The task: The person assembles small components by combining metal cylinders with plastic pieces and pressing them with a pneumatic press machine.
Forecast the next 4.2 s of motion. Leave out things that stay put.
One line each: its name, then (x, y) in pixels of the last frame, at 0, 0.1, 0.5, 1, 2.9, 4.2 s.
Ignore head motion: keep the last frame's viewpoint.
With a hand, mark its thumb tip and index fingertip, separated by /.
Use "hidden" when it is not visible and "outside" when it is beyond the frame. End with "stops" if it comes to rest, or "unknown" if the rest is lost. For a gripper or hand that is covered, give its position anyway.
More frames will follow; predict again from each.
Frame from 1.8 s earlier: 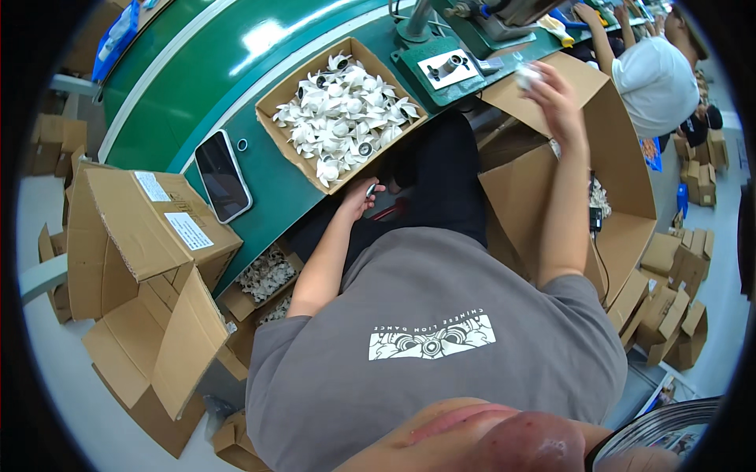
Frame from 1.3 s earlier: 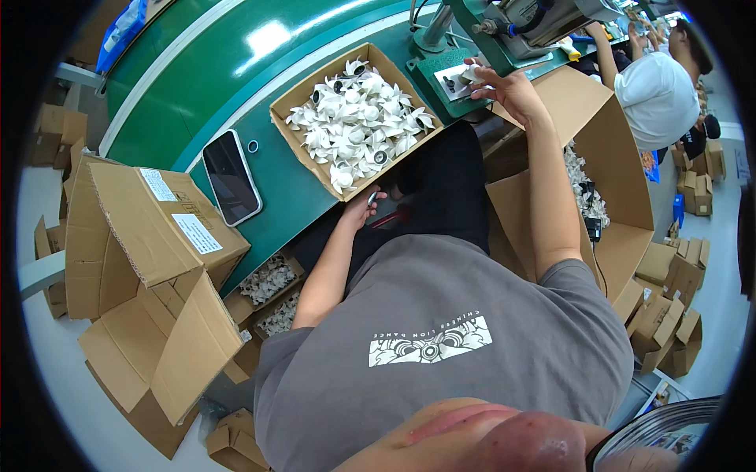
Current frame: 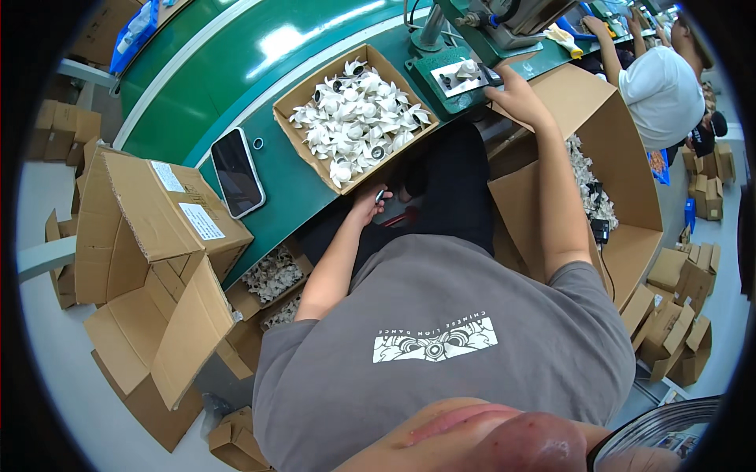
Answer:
small metal cylinder: hidden hidden hidden (394, 184) (464, 72) (460, 70)
right hand: (488, 85)/(483, 68) (476, 86)/(473, 60) (466, 77)/(466, 56) (413, 113)/(406, 79) (460, 70)/(460, 62) (461, 69)/(459, 60)

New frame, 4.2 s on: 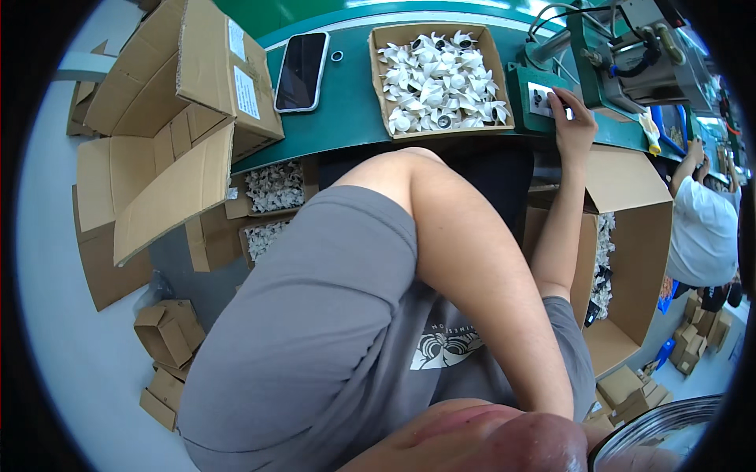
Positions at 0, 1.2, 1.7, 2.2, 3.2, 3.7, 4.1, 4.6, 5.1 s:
white plastic impeller: hidden hidden hidden hidden (571, 122) (560, 109) stops
right hand: (553, 98)/(556, 89) (567, 217)/(571, 212) (556, 224)/(560, 220) (567, 232)/(574, 232) (581, 120)/(581, 112) (570, 101)/(569, 96) (576, 106)/(572, 100) (578, 133)/(579, 123) (551, 111)/(567, 105)

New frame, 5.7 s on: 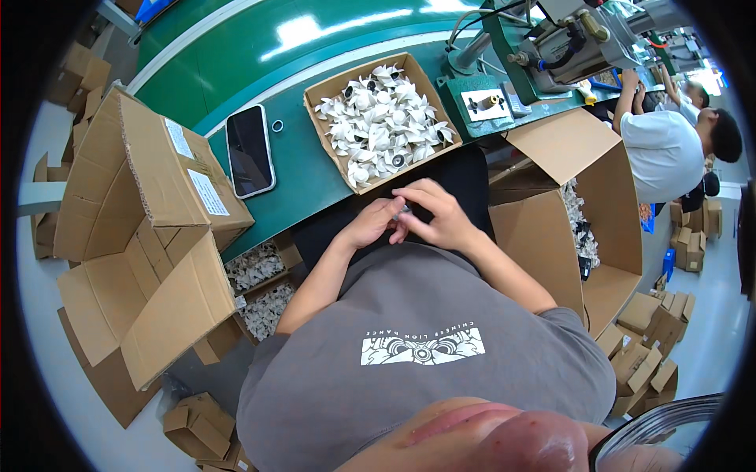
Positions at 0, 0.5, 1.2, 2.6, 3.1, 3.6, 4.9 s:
small metal cylinder: (404, 211) (493, 101) (491, 100) (488, 96) (487, 100) (487, 100) hidden
left hand: (398, 197)/(406, 224) (407, 191)/(404, 216) (394, 198)/(385, 213) (388, 212)/(376, 222) (390, 215)/(380, 225) (400, 209)/(390, 219) (406, 206)/(396, 216)
right hand: (405, 210)/(402, 198) (491, 106)/(496, 97) (488, 98)/(493, 91) (490, 106)/(493, 89) (580, 178)/(582, 180) (519, 201)/(521, 201) (488, 102)/(493, 93)

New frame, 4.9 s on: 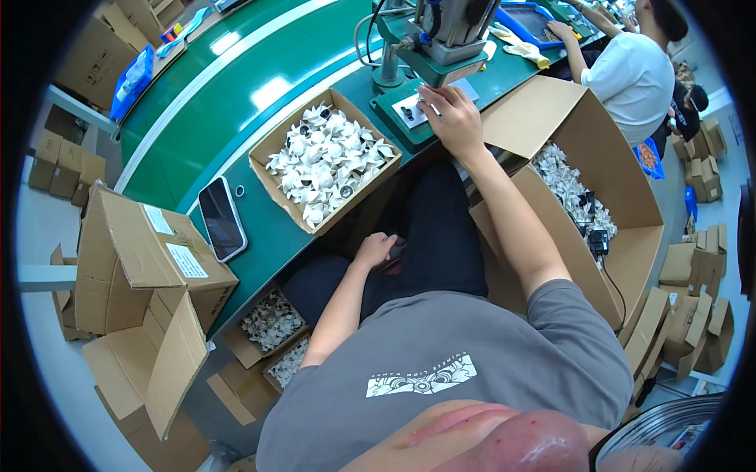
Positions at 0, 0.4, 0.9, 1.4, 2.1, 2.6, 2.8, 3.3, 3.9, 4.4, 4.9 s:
small metal cylinder: hidden hidden hidden hidden hidden hidden (396, 241) (426, 100) stops
handful of small metal cylinders: hidden hidden hidden hidden hidden hidden (390, 253) (384, 244) (386, 237) (382, 271) hidden
left hand: (395, 235)/(390, 247) (396, 235)/(391, 248) (396, 238)/(390, 250) (397, 237)/(392, 248) (390, 227)/(390, 248) (402, 249)/(402, 268) (389, 239)/(399, 261) (385, 224)/(390, 244) (388, 217)/(392, 236) (388, 253)/(384, 273) (398, 226)/(400, 243)
right hand: (424, 104)/(424, 93) (428, 106)/(423, 89) (469, 107)/(455, 92) (430, 103)/(427, 86) (358, 129)/(348, 115) (400, 259)/(397, 248) (402, 240)/(398, 231) (424, 104)/(428, 91) (421, 104)/(424, 93) (582, 114)/(584, 118) (523, 192)/(527, 184)

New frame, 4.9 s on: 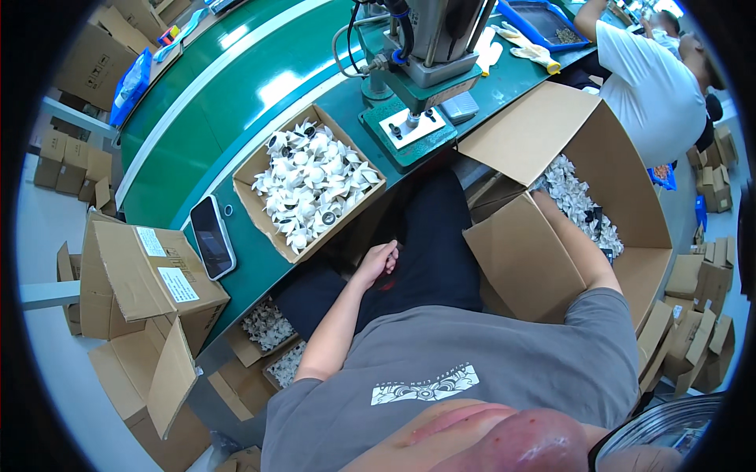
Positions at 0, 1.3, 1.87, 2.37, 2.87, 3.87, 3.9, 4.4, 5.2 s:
white plastic impeller: hidden (561, 97) (422, 112) (418, 110) (418, 112) (421, 106) stops
left hand: (392, 240)/(393, 257) (395, 238)/(396, 254) (388, 239)/(390, 254) (400, 238)/(401, 253) (392, 241)/(393, 255) (389, 244)/(391, 259) (387, 245)/(390, 260) (285, 235)/(296, 230) (317, 234)/(325, 236)
right hand: (526, 204)/(532, 196) (575, 96)/(564, 81) (429, 103)/(421, 104) (418, 103)/(414, 100) (416, 103)/(413, 102) (454, 91)/(455, 82) (450, 93)/(452, 82) (434, 106)/(438, 95) (494, 74)/(483, 69)

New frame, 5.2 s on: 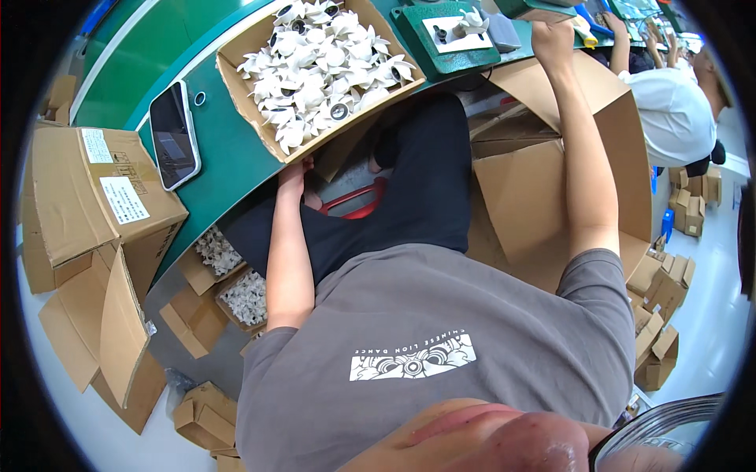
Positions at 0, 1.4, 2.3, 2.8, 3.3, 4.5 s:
white plastic impeller: (474, 21) (468, 42) hidden hidden hidden hidden
small metal cylinder: hidden hidden hidden (432, 74) (443, 25) (443, 33)
left hand: (296, 141)/(304, 144) (341, 157)/(341, 169) (378, 183)/(391, 181) (360, 171)/(374, 165) (376, 173)/(376, 174) (361, 179)/(360, 180)
right hand: (543, 23)/(532, 14) (455, 56)/(460, 24) (382, 199)/(373, 187) (451, 88)/(454, 76) (452, 31)/(455, 15) (547, 166)/(552, 164)

